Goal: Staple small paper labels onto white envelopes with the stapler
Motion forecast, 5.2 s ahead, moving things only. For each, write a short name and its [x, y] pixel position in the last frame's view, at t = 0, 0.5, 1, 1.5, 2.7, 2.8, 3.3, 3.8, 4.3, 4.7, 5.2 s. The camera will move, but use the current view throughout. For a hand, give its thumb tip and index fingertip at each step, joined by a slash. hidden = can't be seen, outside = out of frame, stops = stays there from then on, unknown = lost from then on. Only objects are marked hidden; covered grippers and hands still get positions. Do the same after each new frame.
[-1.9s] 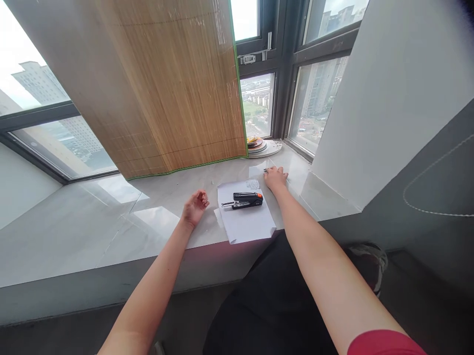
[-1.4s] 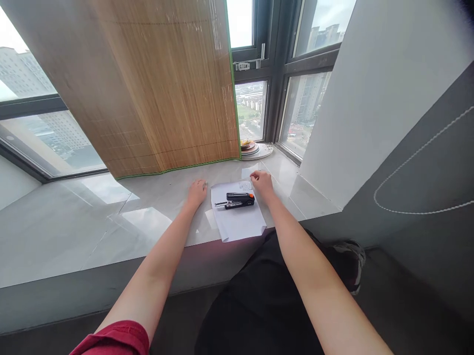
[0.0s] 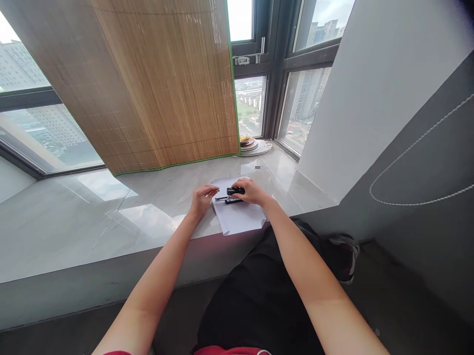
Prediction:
black stapler with orange button: [236, 194] [237, 194] [237, 194] [242, 188] [262, 173] [262, 176] [258, 178] [251, 179] [246, 181] stops
white paper sheets: [239, 209] [239, 209] [239, 209] [239, 209] [241, 205] [241, 208] [244, 211] [237, 212] [228, 212] [231, 209] [231, 209]
left hand: [218, 191]/[219, 190] [225, 202]/[224, 194] [223, 201]/[224, 194] [220, 196]/[221, 193] [225, 182]/[226, 181] [227, 183]/[228, 182] [231, 185]/[230, 185] [230, 185]/[231, 188] [244, 199]/[246, 187] stops
right hand: [232, 196]/[231, 192] [231, 196]/[231, 192] [232, 196]/[232, 193] [240, 190]/[234, 185] [262, 175]/[256, 170] [264, 177]/[258, 172] [263, 179]/[258, 175] [255, 183]/[249, 179] [253, 184]/[247, 181] [251, 185]/[245, 182] [250, 184]/[244, 185]

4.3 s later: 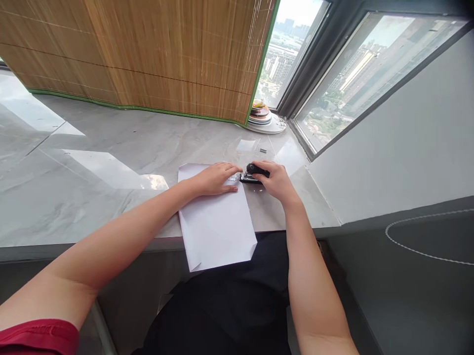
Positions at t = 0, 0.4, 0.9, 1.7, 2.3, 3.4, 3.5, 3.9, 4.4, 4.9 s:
black stapler with orange button: [255, 174] [254, 174] [252, 173] [250, 173] [249, 173] [248, 174] [247, 173] [241, 175] [259, 171] [272, 164]
left hand: [236, 189]/[243, 174] [237, 189]/[240, 174] [238, 187]/[241, 175] [240, 188]/[243, 179] [239, 188]/[243, 179] [238, 188]/[242, 179] [238, 188]/[242, 179] [238, 188]/[242, 171] [238, 188]/[241, 172] [234, 184]/[235, 181]
right hand: [255, 174]/[248, 167] [253, 175]/[245, 169] [252, 175]/[242, 172] [250, 175]/[239, 173] [249, 176]/[239, 176] [248, 175]/[240, 177] [248, 175]/[240, 178] [243, 176]/[235, 175] [264, 173]/[257, 162] [273, 171]/[273, 160]

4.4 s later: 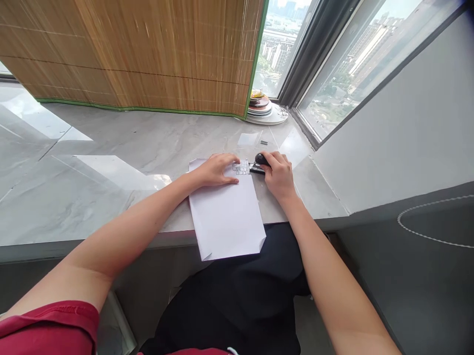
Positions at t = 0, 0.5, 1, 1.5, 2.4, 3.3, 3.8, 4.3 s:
black stapler with orange button: [260, 164] [273, 156] [223, 169] [225, 177] [264, 163] stops
white paper sheets: [226, 209] [226, 209] [226, 209] [226, 209] [265, 190] [266, 191] [227, 193] [190, 197]
left hand: [238, 182]/[241, 166] [234, 178]/[235, 175] [199, 147]/[205, 144] [186, 143]/[187, 139] [190, 144]/[191, 142] [189, 144]/[189, 142] [165, 131]/[161, 134] [147, 128]/[140, 134]
right hand: [264, 165]/[257, 154] [273, 163]/[274, 152] [226, 176]/[226, 168] [266, 165]/[267, 175] [266, 173]/[264, 155] [260, 151]/[255, 142] [224, 152]/[223, 144] [206, 144]/[204, 144]

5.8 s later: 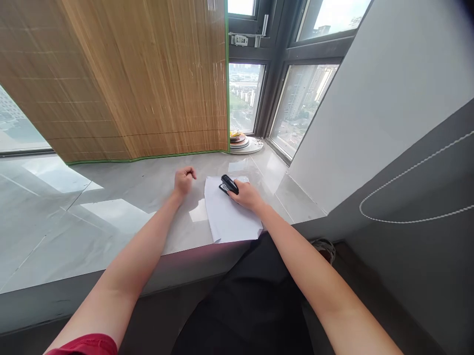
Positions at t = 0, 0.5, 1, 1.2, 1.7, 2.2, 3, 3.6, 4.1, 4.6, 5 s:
black stapler with orange button: [230, 185] [227, 192] [229, 192] [229, 192] [228, 193] [232, 179] [231, 180] [231, 196] stops
small strip of metal staples: [191, 176] [191, 176] [191, 176] [191, 176] [191, 176] [191, 176] [191, 176] [191, 176] [188, 173] [193, 176] [210, 173]
small strip of metal staples: hidden hidden hidden hidden hidden hidden [199, 177] [214, 173] [243, 166] [256, 169] [254, 170]
left hand: [191, 177]/[193, 179] [208, 189]/[211, 191] [209, 189]/[212, 190] [208, 189]/[212, 191] [208, 189]/[212, 190] [206, 177]/[207, 177] [198, 173]/[202, 172] [212, 168]/[217, 173] [198, 170]/[199, 168] [196, 178]/[195, 178] [211, 174]/[213, 175]
right hand: [227, 191]/[231, 189] [233, 195]/[229, 187] [246, 185]/[243, 186] [248, 188]/[245, 191] [243, 184]/[242, 186] [234, 183]/[230, 177] [230, 184]/[231, 178] [226, 183]/[222, 178] [244, 170]/[242, 171] [258, 171]/[256, 171] [250, 173]/[250, 177]

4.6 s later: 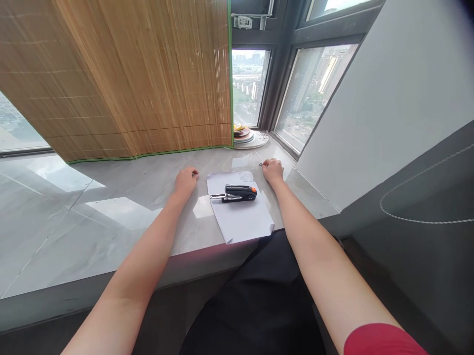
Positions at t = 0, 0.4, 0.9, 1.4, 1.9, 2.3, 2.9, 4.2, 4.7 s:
black stapler with orange button: [239, 193] [239, 193] [235, 194] [243, 185] [243, 185] [253, 186] [238, 193] [264, 180] [255, 182]
white paper sheets: [239, 208] [239, 208] [239, 208] [239, 208] [239, 208] [239, 208] [239, 208] [238, 212] [232, 219]
small strip of metal staples: [196, 174] [214, 170] [219, 175] [228, 183] hidden hidden hidden hidden hidden
left hand: [199, 176]/[198, 175] [215, 171]/[217, 172] [221, 176]/[224, 174] [230, 183]/[228, 184] [231, 187]/[230, 187] [230, 189]/[229, 188] [230, 192]/[230, 184] [219, 181]/[221, 178] [244, 206]/[249, 194]
right hand: [263, 166]/[261, 167] [256, 169]/[256, 173] [235, 194]/[233, 188] [243, 186]/[240, 180] [243, 186]/[240, 181] [250, 187]/[248, 180] [232, 193]/[231, 188] [263, 181]/[259, 173] [254, 184]/[249, 177]

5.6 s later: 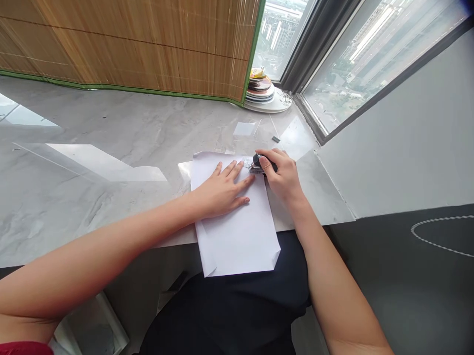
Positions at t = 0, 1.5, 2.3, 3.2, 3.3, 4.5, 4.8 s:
left hand: [248, 200]/[256, 176] [248, 198]/[247, 171] [247, 198]/[254, 178] [247, 198]/[254, 178] [248, 198]/[254, 178] [246, 196]/[252, 178] [246, 195]/[249, 177]
right hand: [258, 157]/[252, 153] [264, 152]/[254, 155] [258, 154]/[249, 157] [258, 153]/[249, 157] [257, 153]/[248, 158] [259, 154]/[251, 155] [268, 152]/[261, 149]

